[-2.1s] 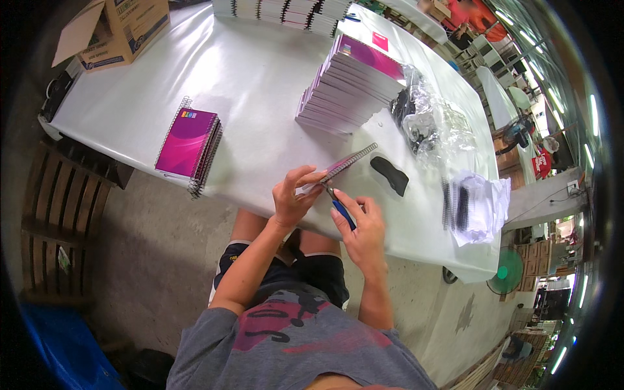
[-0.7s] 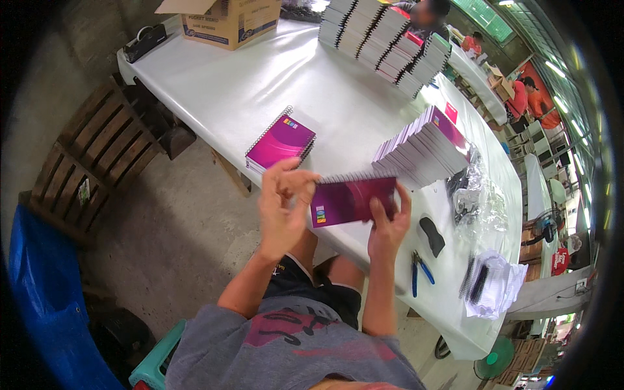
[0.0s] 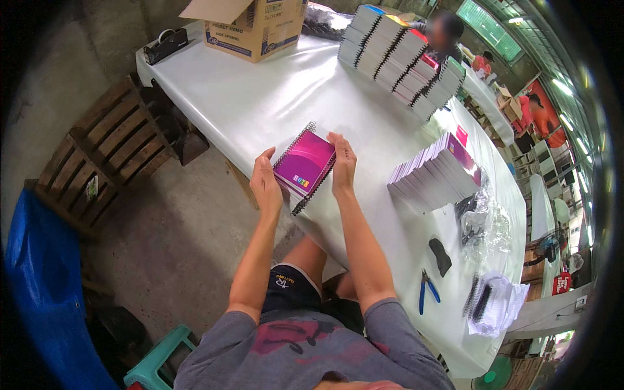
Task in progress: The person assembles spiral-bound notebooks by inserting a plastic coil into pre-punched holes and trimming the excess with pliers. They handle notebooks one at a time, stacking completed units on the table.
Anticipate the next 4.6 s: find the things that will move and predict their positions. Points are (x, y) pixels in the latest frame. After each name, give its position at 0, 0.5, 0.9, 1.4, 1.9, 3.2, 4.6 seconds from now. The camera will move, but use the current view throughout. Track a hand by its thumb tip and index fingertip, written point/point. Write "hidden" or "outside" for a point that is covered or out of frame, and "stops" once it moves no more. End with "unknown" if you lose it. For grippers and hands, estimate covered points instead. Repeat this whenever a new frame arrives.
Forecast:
left hand: (264, 159)/(273, 151) (269, 162)/(283, 155) (264, 160)/(281, 154) (259, 164)/(272, 155) (199, 179)/(182, 174) (403, 272)/(407, 252) (400, 267)/(398, 250)
right hand: (340, 137)/(330, 134) (342, 151)/(324, 149) (339, 150)/(325, 147) (332, 150)/(315, 149) (481, 170)/(492, 174) (395, 270)/(401, 269) (482, 287)/(486, 276)

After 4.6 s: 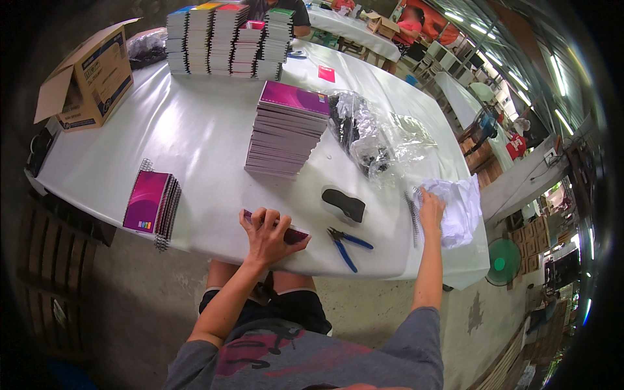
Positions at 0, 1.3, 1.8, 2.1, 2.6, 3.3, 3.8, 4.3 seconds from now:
black spiral coil: hidden (325, 237) (330, 244) (322, 244) (329, 242) (323, 243) (341, 250) (333, 247)
right hand: (424, 202)/(422, 189) (316, 236)/(313, 225) (313, 237)/(312, 226) (310, 244)/(307, 230) (310, 242)/(313, 231) (308, 238)/(312, 232) stops

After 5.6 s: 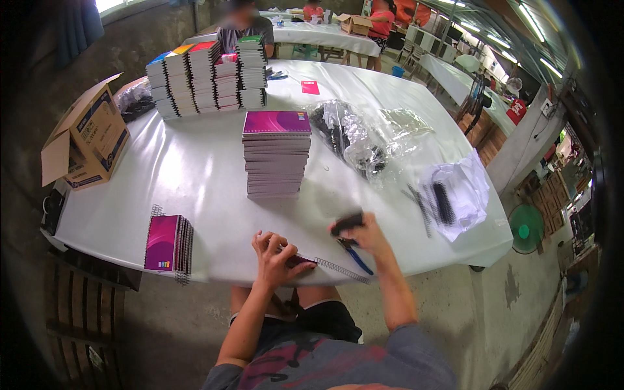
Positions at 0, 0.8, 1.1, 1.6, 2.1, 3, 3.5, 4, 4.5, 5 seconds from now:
black rubber pad: (347, 223) (315, 246) (310, 244) (304, 247) (310, 246) (308, 246) (295, 240) (289, 242) (281, 239) (278, 233)
black spiral coil: (336, 268) (331, 266) (333, 265) (326, 267) (336, 269) (332, 267) (324, 261) (318, 262) (306, 262) (297, 261)
left hand: (312, 265)/(293, 252) (304, 263)/(294, 250) (299, 260)/(288, 248) (293, 256)/(282, 245) (299, 257)/(282, 245) (302, 259)/(281, 243) (303, 260)/(276, 239) (300, 259)/(267, 235) (296, 262)/(278, 231) (291, 259)/(268, 229)
right hand: (342, 236)/(335, 228) (323, 256)/(313, 248) (318, 254)/(309, 245) (308, 251)/(300, 244) (310, 250)/(300, 242) (306, 250)/(295, 242) (305, 245)/(292, 239) (293, 245)/(287, 237) (288, 244)/(285, 235) (285, 240)/(280, 231)

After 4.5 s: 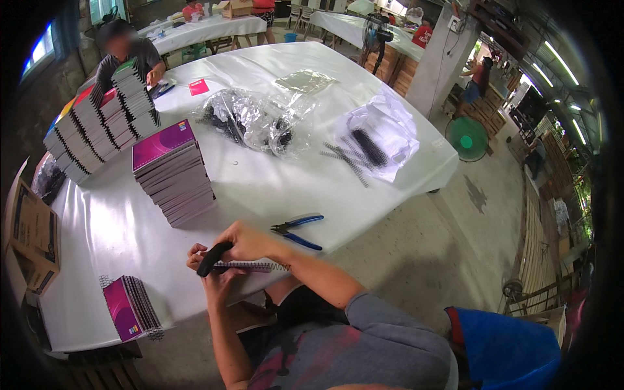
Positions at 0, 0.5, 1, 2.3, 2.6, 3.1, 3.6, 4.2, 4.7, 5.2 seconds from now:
magenta notebook: (239, 268) (225, 268) (220, 248) (234, 246) (230, 248) (227, 250) (221, 266) (203, 239) (174, 259) (104, 289)
blue-handled pliers: (293, 229) (293, 229) (293, 229) (248, 258) (247, 260) (246, 274) (283, 218) (280, 236) stops
black rubber pad: (214, 257) (209, 253) (294, 171) (294, 177) stops
black spiral coil: (253, 265) (243, 268) (222, 236) (240, 229) (235, 231) (233, 232) (217, 249) (199, 234) (186, 263) (148, 330)
left hand: (245, 269)/(213, 248) (238, 268)/(203, 249) (195, 259)/(187, 257) (231, 256)/(216, 249) (231, 256)/(201, 246) (229, 258)/(200, 251) (192, 273)/(167, 267) (206, 335)/(207, 332) (205, 285)/(214, 281) (196, 345)/(197, 341)
right hand: (225, 257)/(219, 250) (220, 254)/(212, 248) (302, 181)/(302, 163) (252, 272)/(237, 256) (250, 273)/(235, 258) (249, 270)/(237, 267) (283, 226)/(280, 210) (191, 211)/(182, 203) (155, 241)/(149, 233) (122, 318)/(95, 322)

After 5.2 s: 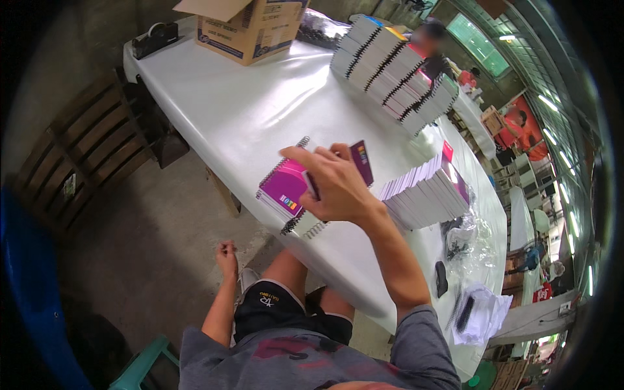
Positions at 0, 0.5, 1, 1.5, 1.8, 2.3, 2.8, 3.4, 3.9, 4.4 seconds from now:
magenta notebook: (347, 168) (294, 187) (298, 181) (296, 181) (297, 181) (293, 181) stops
magenta notebook: hidden hidden hidden hidden hidden hidden hidden hidden (429, 172) (445, 189)
black spiral coil: (316, 229) (308, 208) (309, 202) (307, 203) (307, 203) (308, 200) (311, 195) stops
stack of unbound notebooks: (427, 194) (427, 194) (427, 194) (427, 194) (427, 194) (427, 194) (427, 194) (396, 178) (401, 184) (425, 202)
left hand: (232, 244)/(234, 242) (257, 190)/(258, 171) (263, 176)/(272, 166) (262, 176)/(273, 168) (264, 176)/(273, 169) (252, 188)/(268, 170) (197, 196)/(204, 172) (371, 235)/(357, 219) (399, 175)/(386, 177) (443, 181)/(416, 166)
right hand: (310, 191)/(290, 153) (346, 161)/(340, 150) (342, 157)/(315, 156) (331, 160)/(314, 157) (329, 158)/(313, 156) (339, 165)/(310, 164) (388, 175)/(403, 170) (416, 207)/(411, 200) (405, 228)/(402, 210) (463, 201)/(451, 201)

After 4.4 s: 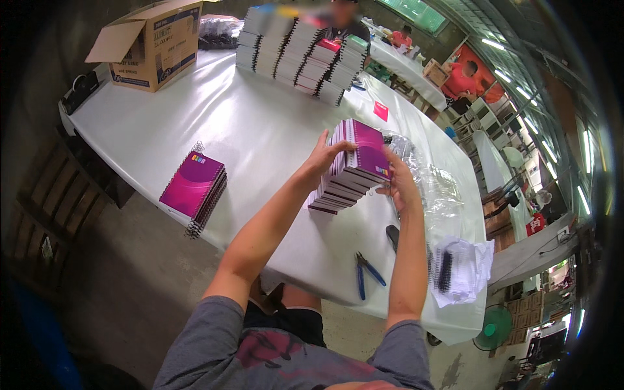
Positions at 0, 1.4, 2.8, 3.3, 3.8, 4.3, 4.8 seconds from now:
magenta notebook: (371, 149) (286, 248) stops
black spiral coil: hidden (430, 263) (344, 258) (332, 260) (327, 261) (325, 258) (328, 264)
left hand: (351, 140)/(327, 135) (301, 245)/(303, 243) (317, 258)/(307, 240) (317, 258)/(306, 240) (313, 260)/(302, 240) (313, 258)/(302, 241) (309, 259)/(298, 245)
right hand: (386, 154)/(377, 159) (430, 258)/(443, 248) (339, 259)/(339, 250) (332, 257)/(325, 248) (328, 257)/(330, 252) (316, 261)/(321, 252) (317, 252)/(322, 256)

